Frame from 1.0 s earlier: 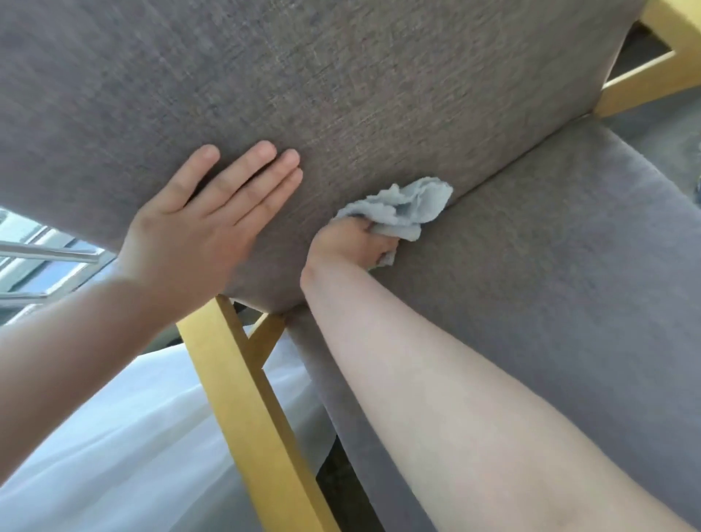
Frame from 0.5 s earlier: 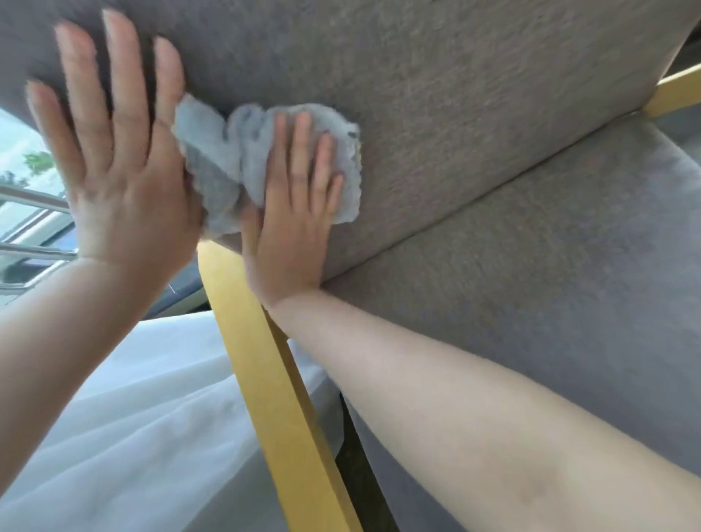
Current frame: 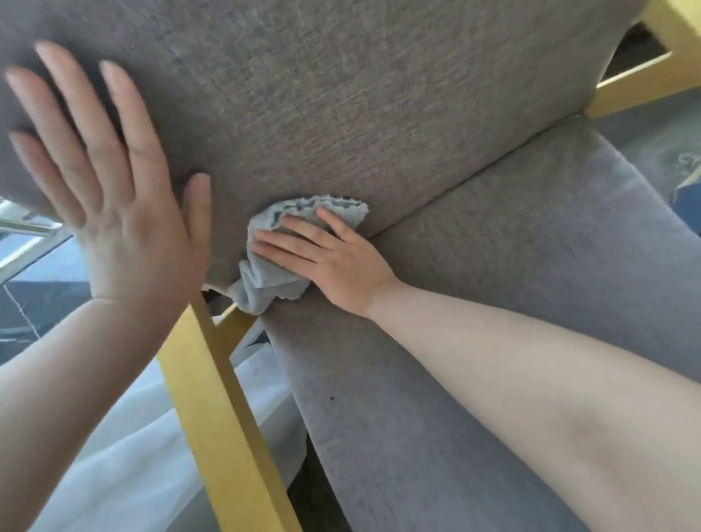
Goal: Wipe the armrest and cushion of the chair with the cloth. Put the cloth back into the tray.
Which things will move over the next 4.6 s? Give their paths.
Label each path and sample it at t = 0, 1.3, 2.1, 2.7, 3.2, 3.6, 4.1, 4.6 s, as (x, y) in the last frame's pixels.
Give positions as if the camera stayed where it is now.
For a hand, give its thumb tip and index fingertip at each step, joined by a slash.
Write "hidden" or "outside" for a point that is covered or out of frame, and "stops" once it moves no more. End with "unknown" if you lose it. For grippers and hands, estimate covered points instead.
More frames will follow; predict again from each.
light blue cloth: (294, 247) (545, 163) (548, 157) (510, 180) (516, 377) (532, 449) outside outside
left hand: (185, 163)/(97, 87) (442, 267)/(420, 228) (469, 237)/(441, 199) (451, 249)/(429, 212) (442, 385)/(405, 340) (432, 407)/(383, 383) (512, 494)/(457, 462) outside
right hand: (310, 254)/(268, 240) (560, 177)/(546, 142) (565, 167)/(576, 122) (492, 203)/(501, 159) (555, 373)/(514, 329) (582, 456)/(519, 422) outside outside

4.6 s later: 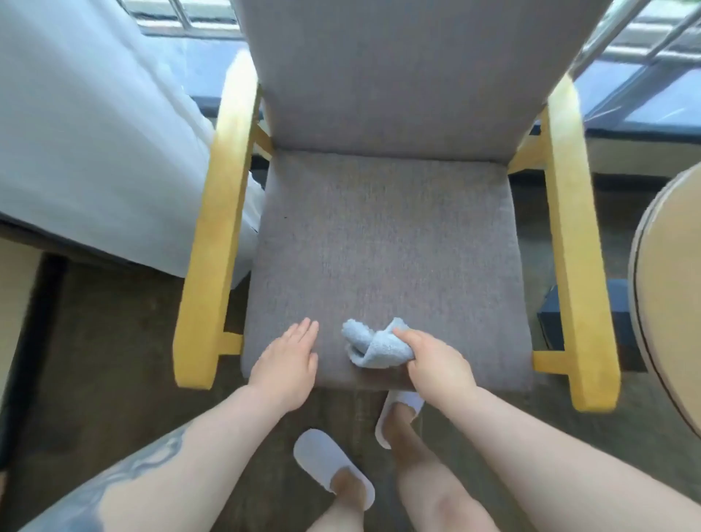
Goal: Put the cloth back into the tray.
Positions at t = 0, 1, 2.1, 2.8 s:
light blue cloth: (378, 343) hidden hidden outside

